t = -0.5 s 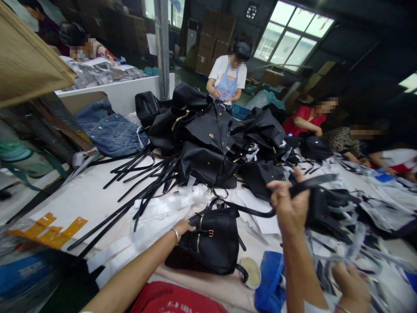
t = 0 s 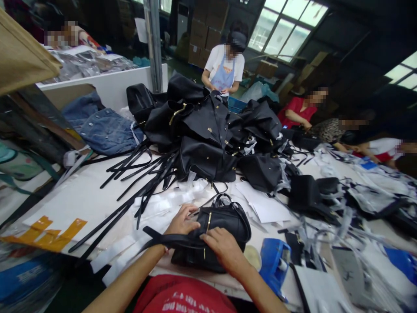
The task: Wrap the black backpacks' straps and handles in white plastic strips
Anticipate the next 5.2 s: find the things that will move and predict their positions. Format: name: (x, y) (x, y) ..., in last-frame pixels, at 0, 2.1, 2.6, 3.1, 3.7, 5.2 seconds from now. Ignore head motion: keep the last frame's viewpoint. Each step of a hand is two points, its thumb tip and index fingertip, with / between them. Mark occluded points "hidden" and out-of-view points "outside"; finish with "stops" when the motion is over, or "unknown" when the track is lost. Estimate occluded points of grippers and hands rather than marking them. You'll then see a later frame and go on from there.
black backpack with gold zipper: (212, 237) (224, 257) (228, 260) (216, 250) (220, 245) (220, 256)
left hand: (199, 225)/(199, 211) (202, 250)/(198, 247) (209, 251)/(208, 244) (194, 241)/(193, 236) (206, 241)/(202, 239) (196, 263)/(186, 281)
right hand: (212, 244)/(201, 236) (245, 236)/(245, 228) (254, 224)/(257, 214) (243, 234)/(242, 224) (239, 243)/(238, 239) (241, 274)/(243, 265)

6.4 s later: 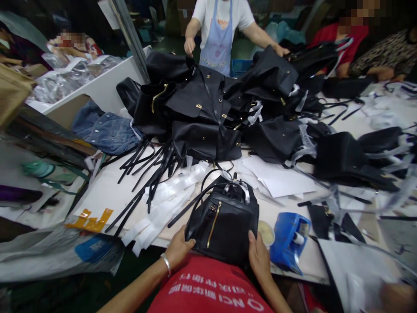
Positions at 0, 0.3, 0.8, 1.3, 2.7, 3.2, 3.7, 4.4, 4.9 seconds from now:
black backpack with gold zipper: (223, 228) (220, 229) (215, 227) (216, 223) (217, 222) (217, 224) (220, 225) stops
left hand: (195, 240)/(196, 230) (193, 246)/(195, 235) (188, 251)/(188, 238) (197, 226)/(193, 221) (196, 229)/(192, 222) (175, 221)/(181, 227) (195, 235)/(195, 233) (200, 233)/(200, 238) (188, 233)/(185, 236)
right hand: (252, 235)/(250, 230) (247, 232)/(247, 229) (233, 225)/(242, 219) (236, 224)/(243, 223) (216, 221)/(214, 208) (211, 221)/(211, 211) (201, 216)/(200, 212) (217, 203)/(213, 202) (234, 190)/(235, 191)

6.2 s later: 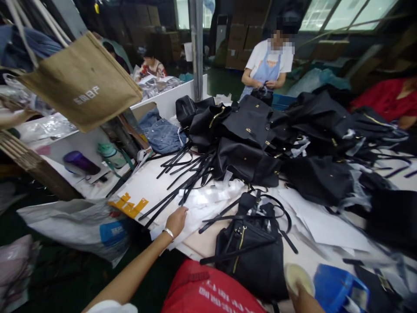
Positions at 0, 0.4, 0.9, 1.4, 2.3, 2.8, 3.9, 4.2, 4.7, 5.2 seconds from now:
translucent white plastic strip: hidden hidden hidden hidden (188, 213) (191, 215) (190, 226) (193, 220) (193, 219) (193, 216)
left hand: (186, 213)/(189, 211) (184, 195)/(189, 192) (199, 193)/(201, 186) (198, 204)/(199, 193) (190, 201)/(192, 200) (189, 199)/(191, 197) (195, 224)/(196, 224) (208, 224)/(212, 218) (209, 216)/(207, 217) (209, 211)/(210, 210)
right hand: (297, 291)/(298, 282) (267, 241)/(269, 252) (221, 225)/(222, 235) (210, 221)/(209, 222) (192, 206)/(195, 213) (197, 212)/(201, 217) (205, 228)/(205, 231) (211, 223)/(210, 225) (215, 216)/(216, 221) (216, 211)/(216, 219)

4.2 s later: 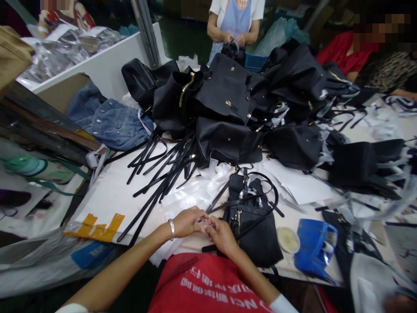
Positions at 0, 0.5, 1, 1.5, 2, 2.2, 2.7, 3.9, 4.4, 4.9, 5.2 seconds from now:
translucent white plastic strip: (186, 231) (185, 229) (185, 227) (186, 225) (187, 227) (185, 226) (182, 229) (181, 230) (182, 229) (184, 228) (193, 221)
left hand: (204, 231)/(207, 222) (203, 219)/(201, 220) (203, 214)/(203, 212) (204, 214)/(203, 210) (203, 213)/(202, 216) (200, 211)/(199, 214) (196, 207)/(195, 212) (197, 208)/(197, 211) (197, 207)/(198, 210) (200, 208)/(201, 210) (209, 210)/(211, 213)
right hand: (207, 226)/(206, 228) (211, 218)/(212, 221) (210, 213)/(212, 221) (208, 208)/(211, 216) (211, 209)/(210, 219) (212, 209)/(212, 218) (213, 215)/(212, 214) (221, 207)/(220, 209) (221, 209)/(220, 211) (219, 213)/(218, 214) (218, 213)/(213, 207)

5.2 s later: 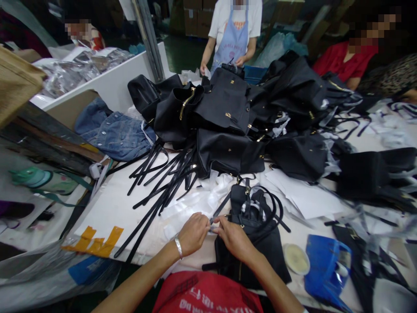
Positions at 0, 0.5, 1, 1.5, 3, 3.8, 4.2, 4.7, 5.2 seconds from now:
translucent white plastic strip: (192, 238) (201, 234) (214, 223) (222, 218) (226, 221) stops
translucent white plastic strip: hidden hidden hidden hidden (178, 246) (196, 243) (186, 256) (190, 253) (191, 253)
left hand: (209, 227)/(210, 230) (216, 226)/(215, 229) (221, 228)/(222, 229) (171, 228)/(173, 228) (185, 222)/(183, 229) (205, 231)/(207, 233) (199, 236)/(195, 238) (192, 247)/(193, 235) (212, 248)/(210, 249)
right hand: (218, 230)/(213, 223) (231, 232)/(227, 232) (225, 232)/(222, 224) (237, 216)/(235, 217) (192, 235)/(194, 237) (205, 235)/(204, 238) (191, 268)/(187, 270) (203, 257)/(203, 260) (223, 248)/(222, 251)

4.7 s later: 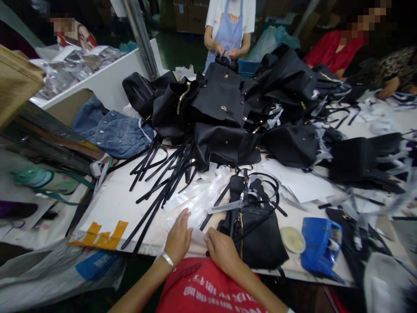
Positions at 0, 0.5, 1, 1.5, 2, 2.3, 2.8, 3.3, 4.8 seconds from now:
translucent white plastic strip: (194, 237) (195, 236) (193, 237) (183, 240) (182, 239) (183, 239) (185, 237) (201, 233) (240, 200)
left hand: (195, 230)/(196, 221) (214, 229)/(213, 231) (213, 231)/(211, 231) (202, 225)/(201, 229) (201, 222)/(201, 229) (201, 221)/(201, 228) (203, 221)/(202, 229) (212, 227)/(213, 232) (239, 200)/(239, 201)
right hand: (207, 239)/(207, 242) (225, 229)/(224, 232) (220, 230)/(221, 236) (222, 240)/(224, 240) (230, 228)/(229, 231) (231, 227)/(231, 229) (230, 229)/(230, 232) (218, 231)/(216, 227) (246, 200)/(247, 195)

